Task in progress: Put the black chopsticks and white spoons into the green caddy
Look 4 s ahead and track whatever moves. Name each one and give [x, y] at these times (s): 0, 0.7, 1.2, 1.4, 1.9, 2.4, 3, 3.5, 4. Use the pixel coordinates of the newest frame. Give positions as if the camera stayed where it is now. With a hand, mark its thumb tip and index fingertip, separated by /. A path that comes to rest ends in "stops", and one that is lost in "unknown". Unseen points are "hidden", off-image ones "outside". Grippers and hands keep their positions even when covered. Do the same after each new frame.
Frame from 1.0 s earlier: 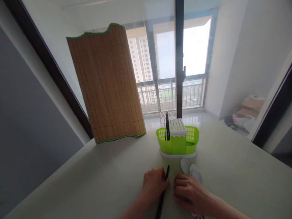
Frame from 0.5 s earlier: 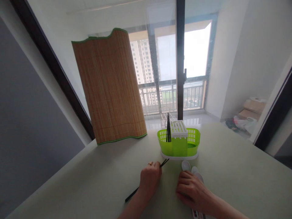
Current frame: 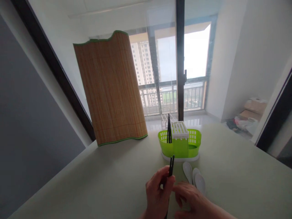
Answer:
pair of black chopsticks: [169, 184] [180, 190] [155, 150] [148, 118] [164, 128] stops
left hand: [171, 177]/[170, 171] [182, 193]/[183, 191] [158, 154]/[157, 151] [151, 122]/[150, 120] [166, 128]/[164, 128] [163, 129]/[162, 127] [180, 178]/[181, 183] [186, 187]/[184, 188] [183, 177]/[180, 176]
right hand: [174, 217]/[169, 197] [176, 200]/[175, 202] [180, 189]/[173, 181] [180, 188]/[173, 183] [181, 186]/[178, 188] [182, 181]/[181, 185] [190, 170]/[188, 172] [189, 168]/[186, 164] [184, 166]/[183, 168]

